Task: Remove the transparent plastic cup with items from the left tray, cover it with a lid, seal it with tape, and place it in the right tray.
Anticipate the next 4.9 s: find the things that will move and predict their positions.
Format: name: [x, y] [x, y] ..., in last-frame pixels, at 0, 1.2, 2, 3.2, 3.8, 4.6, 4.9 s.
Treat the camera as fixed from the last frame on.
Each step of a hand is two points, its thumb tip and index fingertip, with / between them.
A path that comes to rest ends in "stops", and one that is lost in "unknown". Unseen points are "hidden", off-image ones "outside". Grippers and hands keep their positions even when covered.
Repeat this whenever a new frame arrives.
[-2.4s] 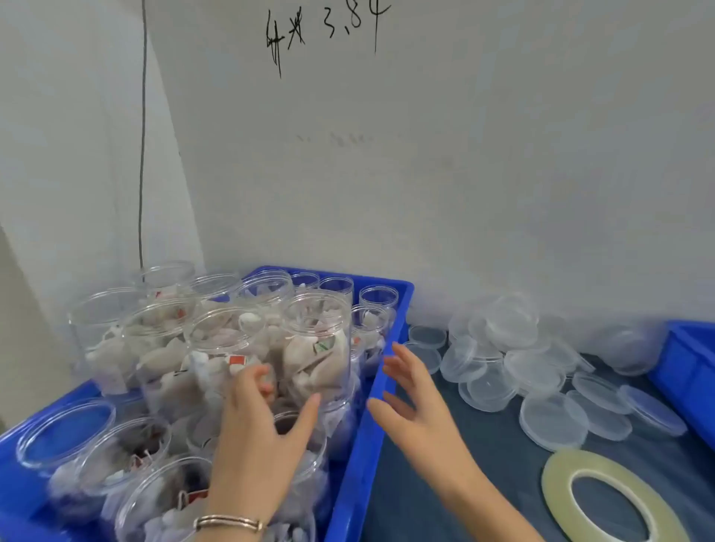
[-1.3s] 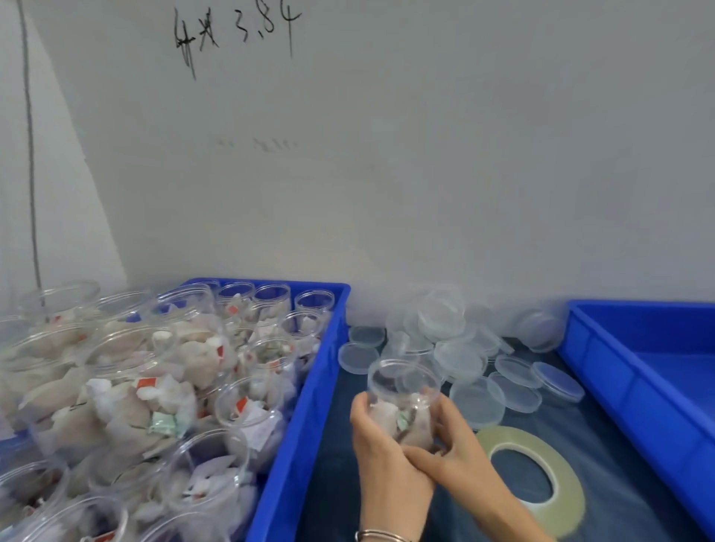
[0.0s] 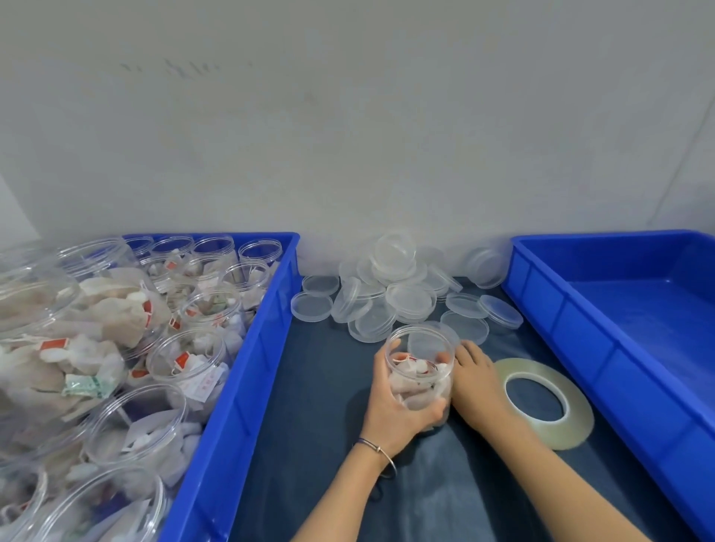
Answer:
clear plastic cup of sachets with green-printed packet: [421, 374] [431, 405] [458, 417] [464, 405] [439, 393] stops
round translucent plastic lid: [438, 343] [427, 366] [457, 378] [461, 376] [435, 357] stops
yellowish roll of clear tape: [537, 402] [537, 402] [537, 402] [540, 401] [495, 367] [516, 378] [519, 376]
left hand: [442, 407]/[406, 346] [445, 418]/[429, 356] [479, 402]/[461, 349] [500, 428]/[461, 346] [500, 367]/[478, 309] [471, 372]/[469, 375] [466, 365]/[467, 375]
right hand: [438, 372]/[439, 350] [397, 378]/[384, 341] [406, 399]/[401, 344] [508, 426]/[514, 404] [490, 396]/[481, 382] [496, 422]/[480, 371] [491, 408]/[489, 377]

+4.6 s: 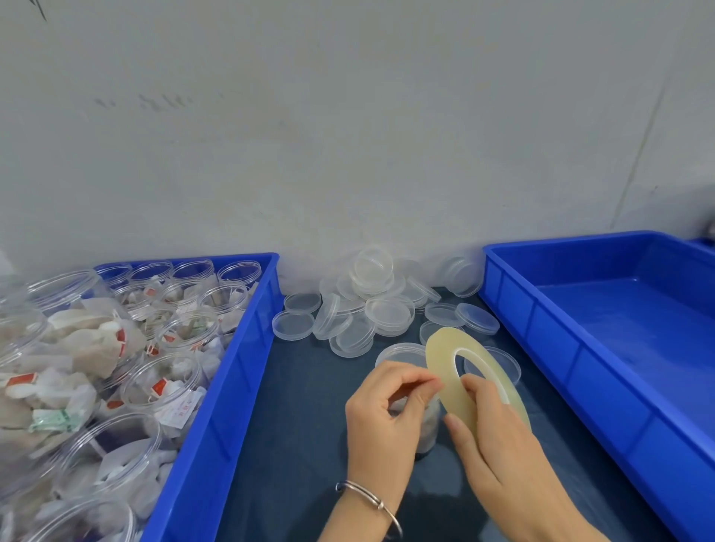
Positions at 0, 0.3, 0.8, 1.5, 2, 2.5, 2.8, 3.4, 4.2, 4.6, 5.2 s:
clear plastic cup of sachets with green-printed packet: [410, 405] [410, 405] [410, 405] [410, 405] [410, 405] [410, 405] [410, 405] [407, 399] [409, 396] [410, 401] [387, 427]
round translucent plastic lid: [406, 364] [406, 364] [406, 364] [406, 364] [406, 364] [406, 364] [406, 364] [409, 368] [410, 369] [410, 369] [384, 394]
yellowish roll of clear tape: [477, 382] [479, 380] [481, 385] [514, 397] [528, 393] [514, 373] [510, 367] [499, 366] [496, 368] [506, 371] [509, 356]
left hand: [437, 380]/[435, 383] [431, 373]/[434, 383] [448, 392]/[443, 381] [410, 427]/[419, 440] [388, 413]/[393, 419] [373, 409]/[377, 421] [371, 408]/[376, 418] [371, 391]/[372, 400] [442, 433]/[391, 362] [440, 416]/[392, 345] [404, 463]/[368, 372]
right hand: [457, 427]/[445, 378] [454, 413]/[453, 384] [461, 423]/[450, 388] [478, 433]/[454, 372] [496, 418]/[474, 360] [474, 394]/[460, 353] [472, 388]/[456, 348] [462, 378]/[450, 351] [458, 385]/[449, 363] [489, 405]/[499, 392] [487, 375]/[513, 379]

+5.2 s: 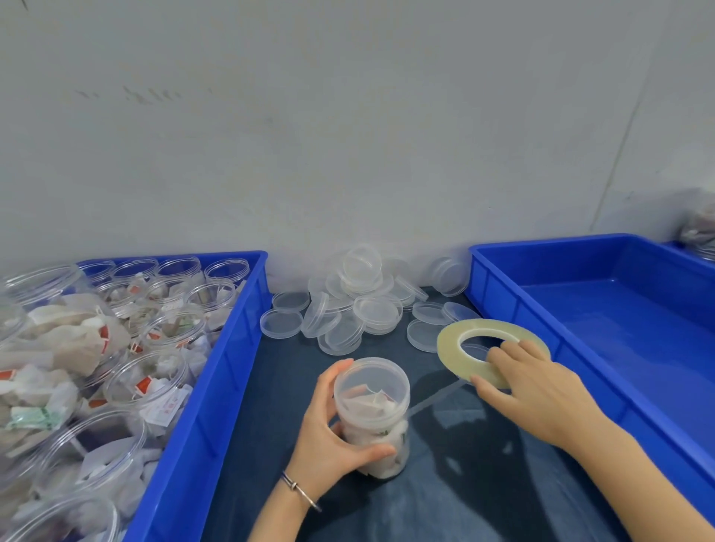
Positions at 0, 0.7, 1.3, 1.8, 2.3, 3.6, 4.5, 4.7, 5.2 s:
clear plastic cup of sachets with green-printed packet: [374, 421] [380, 424] [406, 423] [384, 423] [390, 427] [393, 414] [396, 385] [394, 380] [354, 369]
round translucent plastic lid: [372, 390] [380, 393] [407, 391] [383, 392] [392, 397] [393, 380] [399, 351] [397, 344] [352, 339]
yellowish roll of clear tape: [493, 352] [432, 334] [470, 356] [471, 369] [455, 349] [455, 354] [493, 365] [494, 367] [428, 394]
left hand: [391, 458]/[356, 369] [392, 461]/[371, 369] [432, 459]/[393, 354] [413, 435]/[382, 360] [403, 445]/[399, 362] [431, 385]/[419, 361] [429, 354]/[423, 340] [412, 339]/[408, 327] [382, 344]/[375, 326]
right hand: [472, 371]/[496, 375] [408, 353]/[431, 356] [439, 369]/[465, 378] [461, 396]/[490, 389] [436, 372]/[460, 368] [434, 372]/[449, 370] [442, 363]/[471, 378] [437, 367]/[467, 392] [396, 402]/[415, 404]

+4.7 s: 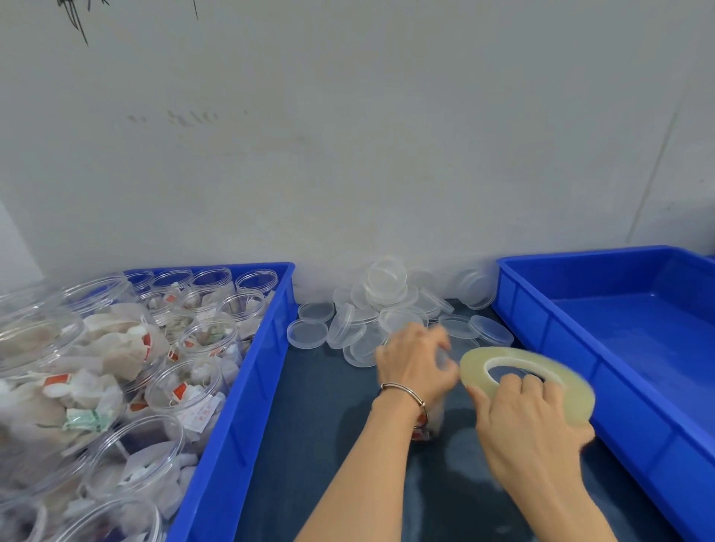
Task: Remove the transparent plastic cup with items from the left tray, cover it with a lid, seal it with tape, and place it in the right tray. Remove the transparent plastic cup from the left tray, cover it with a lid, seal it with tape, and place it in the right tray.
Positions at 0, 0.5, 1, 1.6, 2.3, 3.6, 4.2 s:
clear plastic cup of sachets with green-printed packet: [422, 396] [381, 383] [375, 394] [619, 259] [557, 299] [528, 278] [528, 278]
round translucent plastic lid: [426, 359] [379, 353] [376, 377] [625, 248] [558, 284] [528, 265] [528, 265]
yellowish roll of clear tape: [526, 386] [458, 410] [451, 416] [460, 414] stops
left hand: [440, 354]/[436, 342] [410, 359]/[403, 340] [407, 390]/[399, 348] [497, 425]/[490, 371] [593, 392]/[613, 340] [166, 369]/[158, 347] [203, 380]/[202, 392]
right hand: [468, 384]/[499, 411] [424, 418]/[443, 421] [391, 437]/[408, 360] [575, 281]/[642, 243] [545, 312]/[578, 302] [211, 393]/[232, 322] [217, 391]/[214, 390]

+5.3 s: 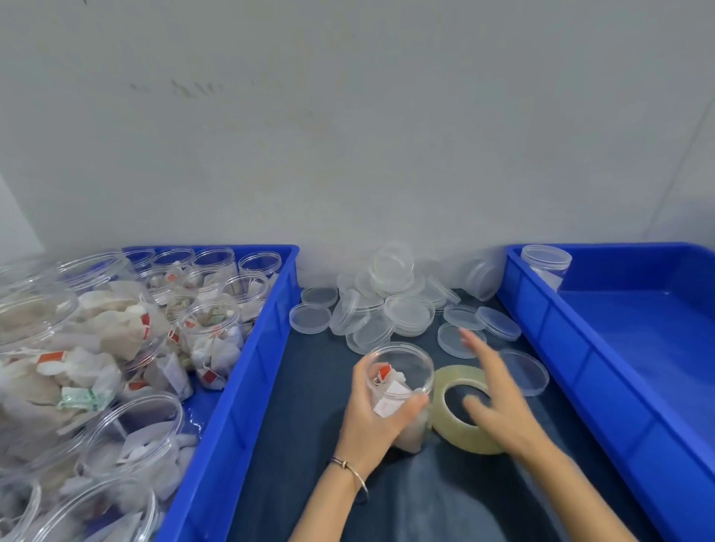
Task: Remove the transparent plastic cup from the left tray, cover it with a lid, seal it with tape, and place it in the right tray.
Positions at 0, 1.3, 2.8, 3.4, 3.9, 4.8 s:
yellowish roll of clear tape: [475, 408] [475, 408] [475, 408] [475, 408] [475, 408] [490, 382]
clear plastic cup of sachets with white label: [400, 397] [422, 408] [425, 423] [437, 429] [429, 429] [422, 407]
round translucent plastic lid: [520, 372] [421, 375] [423, 386] [436, 392] [428, 396] [424, 376]
left hand: [428, 404]/[391, 356] [453, 428]/[417, 364] [454, 428]/[453, 395] [438, 404]/[437, 373] [461, 430]/[452, 400] [454, 410]/[420, 369]
right hand: [461, 395]/[454, 332] [398, 360]/[383, 336] [399, 397]/[394, 380] [407, 403]/[417, 400] [400, 411]/[388, 408] [492, 391]/[496, 403]

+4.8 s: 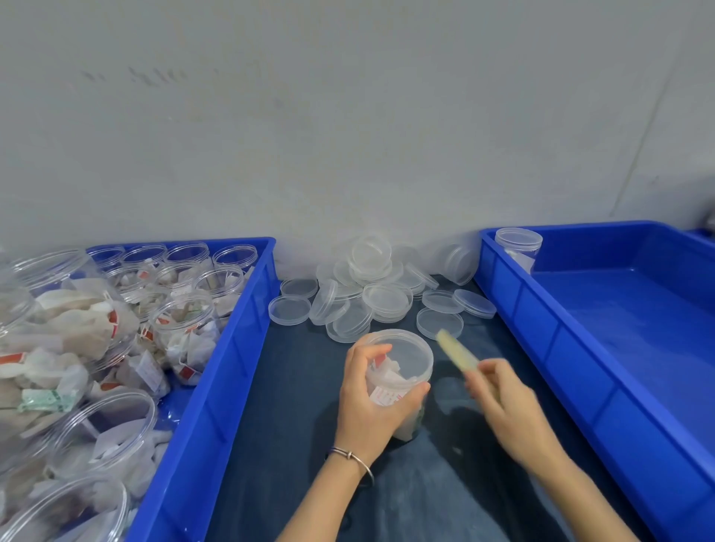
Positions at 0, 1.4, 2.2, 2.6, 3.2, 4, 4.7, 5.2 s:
yellowish roll of clear tape: [464, 360] [463, 363] [492, 371] [495, 393] [488, 425] [495, 455] [480, 455] [475, 455]
left hand: [428, 388]/[395, 351] [453, 371]/[457, 338] [457, 342]/[438, 306] [531, 440]/[508, 371] [493, 505]/[483, 436] [454, 416]/[447, 437] [425, 431]/[455, 443] [416, 434]/[447, 426]
right hand: [465, 368]/[470, 379] [468, 394]/[460, 381] [548, 365]/[516, 345] [516, 360]/[517, 310] [505, 360]/[479, 361] [504, 446]/[501, 474] [506, 429]/[523, 474] [519, 416]/[517, 478]

